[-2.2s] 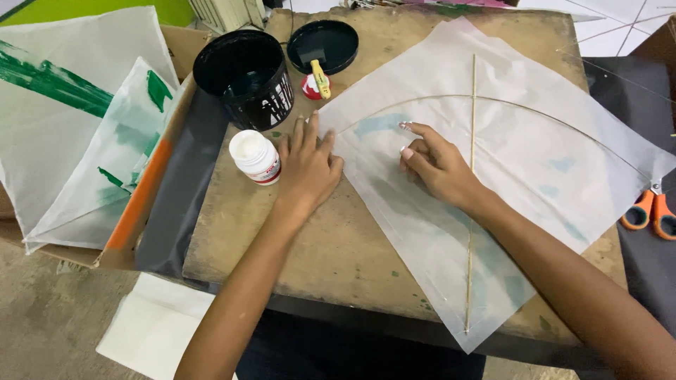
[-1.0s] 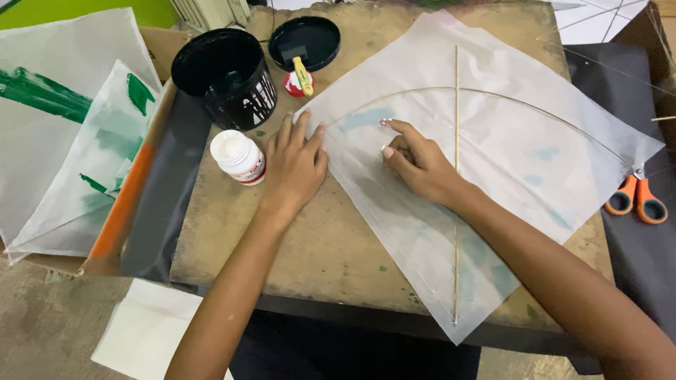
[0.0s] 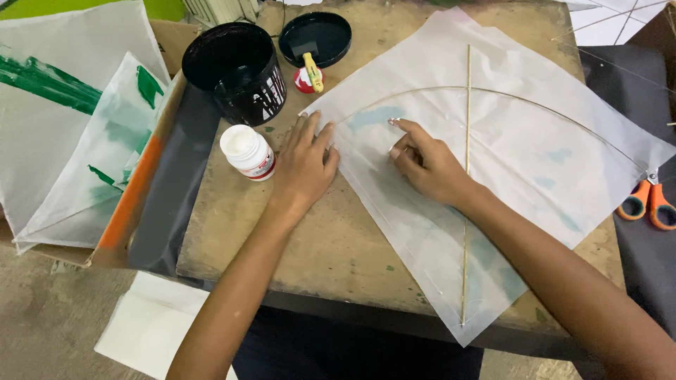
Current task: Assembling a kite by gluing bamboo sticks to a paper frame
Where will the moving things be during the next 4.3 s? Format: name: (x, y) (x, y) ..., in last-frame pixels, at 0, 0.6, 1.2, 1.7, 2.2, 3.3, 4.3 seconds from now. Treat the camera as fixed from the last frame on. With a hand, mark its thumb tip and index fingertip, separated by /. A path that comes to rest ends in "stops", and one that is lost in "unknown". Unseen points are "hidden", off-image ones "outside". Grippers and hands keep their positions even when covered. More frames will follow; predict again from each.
white paper kite with bamboo frame: (475, 160) (475, 160) (458, 166) (432, 182) (421, 179) (434, 170) (437, 169)
left hand: (333, 146)/(332, 126) (447, 163)/(450, 142) (556, 194)/(545, 151) (520, 203)/(507, 161) (581, 167)/(587, 161) (593, 150)/(586, 149) (605, 146)/(591, 146)
right hand: (395, 154)/(392, 127) (492, 149)/(495, 115) (648, 167)/(664, 126) (620, 159)/(608, 134) (618, 174)/(599, 161) (656, 152)/(626, 169) (662, 133)/(618, 166)

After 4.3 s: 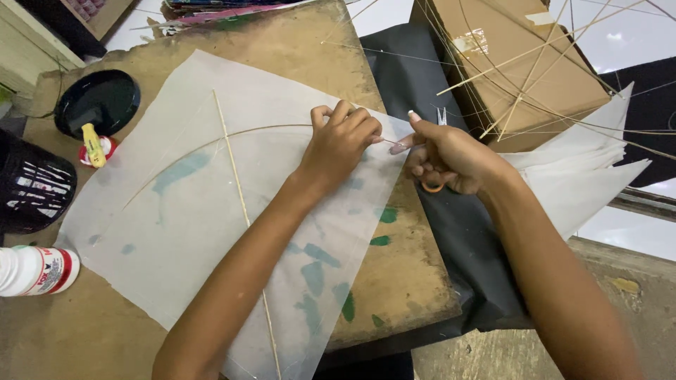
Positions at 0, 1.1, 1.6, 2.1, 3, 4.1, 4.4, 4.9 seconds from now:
left hand: (381, 135)/(373, 138) (379, 133)/(372, 131) (377, 131)/(370, 128) (374, 127)/(368, 119) (375, 139)/(376, 127) (359, 169)/(370, 157) stops
right hand: (411, 114)/(399, 149) (407, 118)/(394, 135) (418, 101)/(389, 142) (419, 98)/(380, 135) (419, 101)/(402, 95) (406, 192)/(389, 154) (403, 192)/(385, 142) (403, 181)/(382, 103)

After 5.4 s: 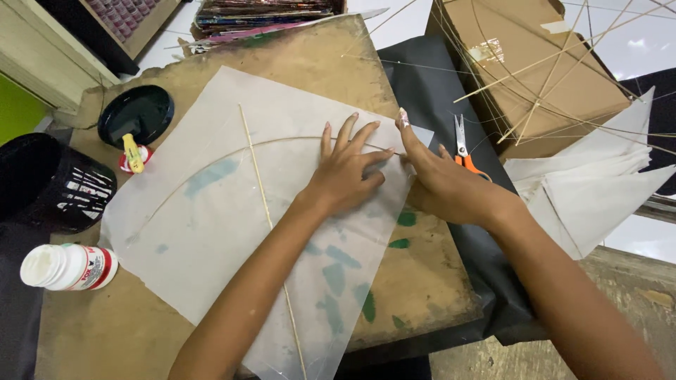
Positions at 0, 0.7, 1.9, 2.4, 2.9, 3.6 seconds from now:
white paper kite with bamboo frame: (268, 215) (267, 211) (264, 227) (268, 233) (271, 232) (272, 227)
left hand: (381, 176)/(391, 156) (374, 166)/(384, 155) (336, 192)/(332, 166) (281, 206)/(276, 178) (288, 221)/(276, 179) (279, 227)/(269, 185)
right hand: (412, 198)/(393, 124) (415, 175)/(397, 109) (383, 167)/(379, 110) (311, 227)/(293, 168) (308, 244)/(289, 198) (314, 220)/(303, 168)

